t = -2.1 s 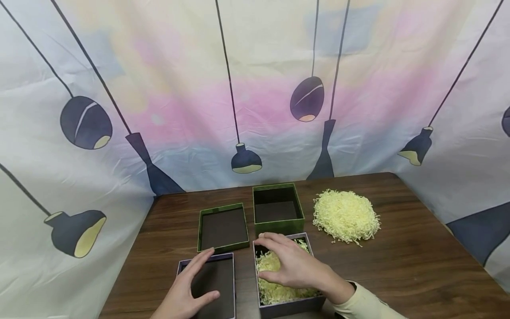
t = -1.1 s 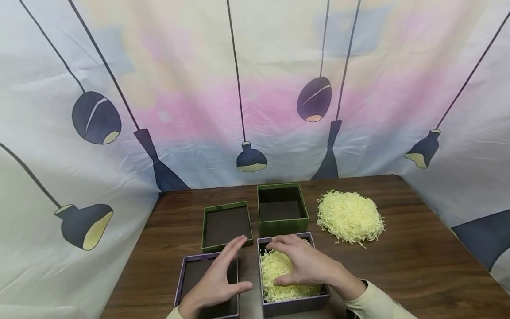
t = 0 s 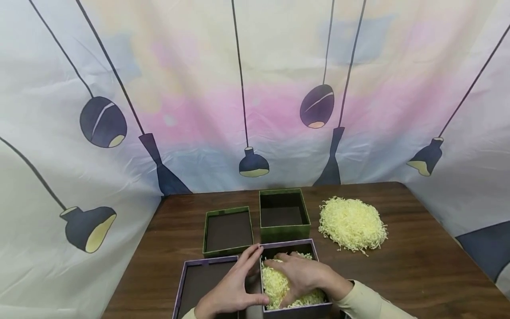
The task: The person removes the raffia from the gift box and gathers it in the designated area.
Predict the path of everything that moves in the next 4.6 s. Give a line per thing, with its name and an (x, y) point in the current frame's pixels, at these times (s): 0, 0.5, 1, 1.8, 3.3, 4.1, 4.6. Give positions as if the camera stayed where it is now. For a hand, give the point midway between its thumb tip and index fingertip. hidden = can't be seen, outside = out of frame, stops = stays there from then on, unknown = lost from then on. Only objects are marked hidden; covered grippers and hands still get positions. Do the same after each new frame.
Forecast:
right hand: (264, 286) (267, 291) (271, 291) (277, 296) (275, 290) (277, 286) (276, 281)

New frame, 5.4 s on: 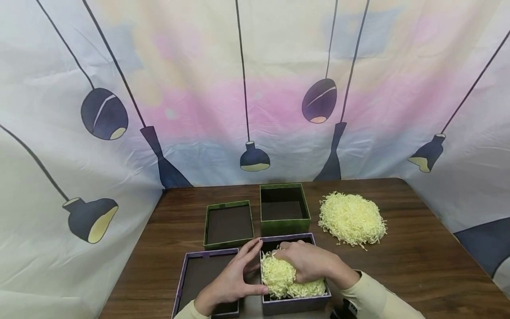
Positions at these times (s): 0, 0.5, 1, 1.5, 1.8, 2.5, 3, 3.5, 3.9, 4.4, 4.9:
clump of yellow raffia: (291, 276) (291, 274) (292, 271) (292, 270) (293, 268) (297, 261) (304, 254) (309, 252) (312, 249) (320, 246) (332, 244)
right hand: (281, 269) (283, 268) (284, 264) (286, 262) (284, 257) (291, 248) (299, 242) (303, 239) (308, 236) (317, 235) (327, 233)

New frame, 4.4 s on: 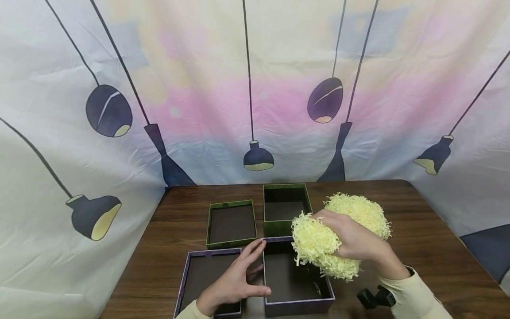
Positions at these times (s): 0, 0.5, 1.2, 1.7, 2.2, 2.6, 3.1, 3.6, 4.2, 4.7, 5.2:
clump of yellow raffia: (324, 247) (336, 246) (346, 252) (352, 256) (358, 261) (360, 266) (365, 273) (371, 280) stops
right hand: (321, 236) (331, 234) (340, 239) (346, 244) (351, 251) (349, 255) (353, 262) (358, 270) (358, 272) (358, 274) (351, 271)

